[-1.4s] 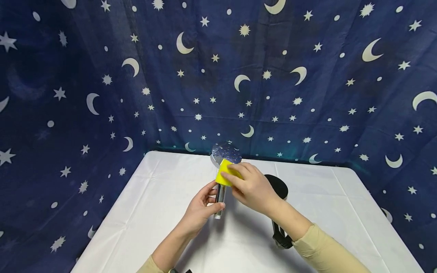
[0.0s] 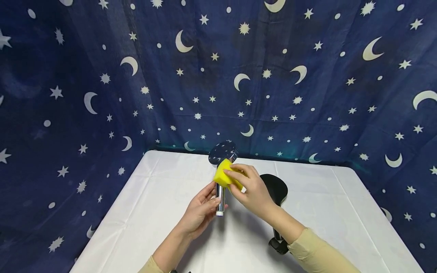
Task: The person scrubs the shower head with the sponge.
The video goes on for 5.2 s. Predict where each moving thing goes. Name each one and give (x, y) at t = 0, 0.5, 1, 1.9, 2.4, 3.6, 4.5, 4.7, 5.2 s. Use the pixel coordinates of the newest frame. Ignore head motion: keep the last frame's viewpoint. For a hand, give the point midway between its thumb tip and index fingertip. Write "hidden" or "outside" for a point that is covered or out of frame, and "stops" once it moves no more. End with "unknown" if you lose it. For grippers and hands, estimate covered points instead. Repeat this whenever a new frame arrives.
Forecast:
chrome shower head: (222, 155) (215, 155) (210, 154) (219, 164) (225, 169) (234, 177) (232, 181) (231, 183) (225, 190)
yellow sponge: (225, 174) (224, 187) (226, 199) (232, 165) (244, 156) (257, 161) (254, 163) (252, 164) (245, 167)
left hand: (220, 190) (216, 186) (212, 183) (222, 195) (223, 201) (224, 204) (228, 199) (225, 195) (221, 188)
right hand: (228, 181) (227, 191) (229, 204) (235, 171) (248, 153) (262, 160) (260, 160) (258, 162) (251, 166)

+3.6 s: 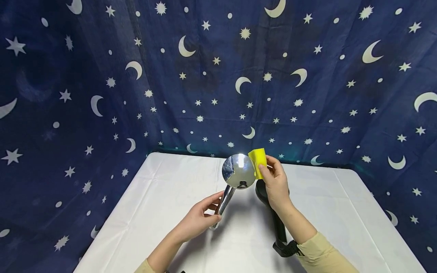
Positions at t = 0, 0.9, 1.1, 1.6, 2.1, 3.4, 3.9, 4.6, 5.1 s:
chrome shower head: (236, 178) (233, 182) (232, 183) (226, 190) (218, 175) (213, 176) (211, 176) (216, 178) (219, 176)
yellow sponge: (258, 162) (255, 164) (253, 165) (246, 168) (237, 181) (236, 190) (255, 186) (240, 176) (245, 169)
left hand: (225, 205) (229, 199) (226, 195) (222, 189) (212, 178) (207, 178) (200, 178) (207, 183) (216, 183)
right hand: (263, 161) (261, 161) (259, 163) (252, 167) (239, 181) (238, 195) (256, 190) (242, 182) (245, 175)

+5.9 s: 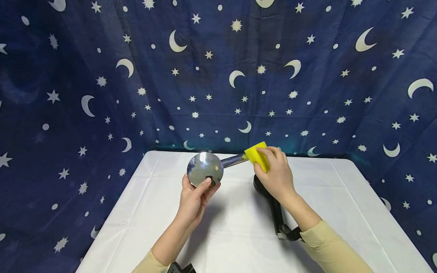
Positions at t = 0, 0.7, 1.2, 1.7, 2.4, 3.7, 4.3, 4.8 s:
chrome shower head: (212, 168) (230, 188) (237, 197) (240, 203) (242, 210) (219, 175) (206, 166) (205, 169)
yellow sponge: (257, 155) (247, 167) (252, 168) (248, 164) (235, 183) (254, 167) (232, 165) (247, 159)
left hand: (204, 174) (217, 194) (228, 207) (233, 215) (237, 221) (204, 181) (195, 173) (199, 177)
right hand: (259, 157) (251, 171) (255, 171) (250, 168) (240, 187) (253, 167) (232, 170) (247, 164)

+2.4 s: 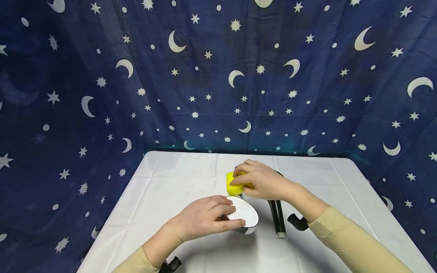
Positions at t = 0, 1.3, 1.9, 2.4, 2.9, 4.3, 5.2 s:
chrome shower head: (242, 209) (218, 175) (205, 165) (204, 169) (205, 172) (206, 174) (205, 176)
yellow sponge: (234, 183) (254, 167) (231, 165) (246, 158) (226, 167) (227, 171) (231, 176)
left hand: (236, 221) (203, 180) (195, 172) (198, 176) (203, 182) (199, 183) (195, 179)
right hand: (239, 187) (253, 167) (231, 170) (246, 164) (228, 174) (230, 178) (232, 178)

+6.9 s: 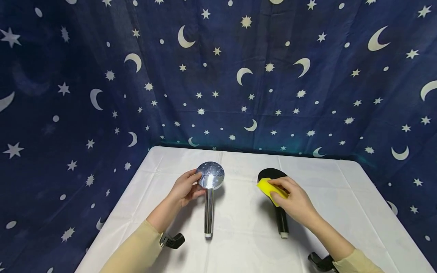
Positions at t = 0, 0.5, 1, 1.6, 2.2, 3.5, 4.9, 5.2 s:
yellow sponge: (270, 190) (276, 192) (277, 194) (285, 192) (304, 190) (305, 191) (290, 154) (284, 150)
black shower head: (272, 174) (272, 174) (272, 174) (272, 174) (272, 174) (283, 189) (272, 164) (264, 160)
left hand: (200, 173) (203, 172) (202, 173) (201, 161) (270, 196) (265, 207) (251, 182) (249, 178)
right hand: (271, 189) (277, 191) (278, 193) (287, 191) (307, 188) (308, 189) (294, 159) (285, 155)

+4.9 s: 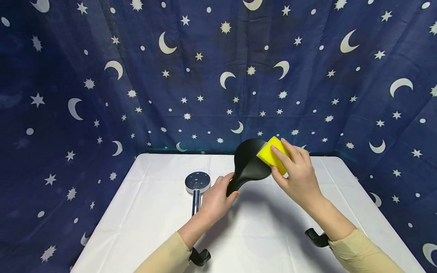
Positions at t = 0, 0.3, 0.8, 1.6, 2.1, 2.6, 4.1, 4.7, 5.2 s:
yellow sponge: (272, 154) (267, 151) (240, 173) (246, 148) (260, 137) (231, 159) (248, 152) (236, 167) (258, 145)
black shower head: (249, 165) (241, 162) (242, 153) (234, 166) (240, 164) (252, 149) (230, 160) (241, 147) (232, 156)
left hand: (238, 183) (236, 179) (234, 179) (228, 175) (226, 174) (226, 176) (223, 174) (227, 174) (225, 177)
right hand: (276, 159) (268, 155) (244, 179) (249, 153) (260, 139) (232, 165) (249, 158) (236, 174) (257, 149)

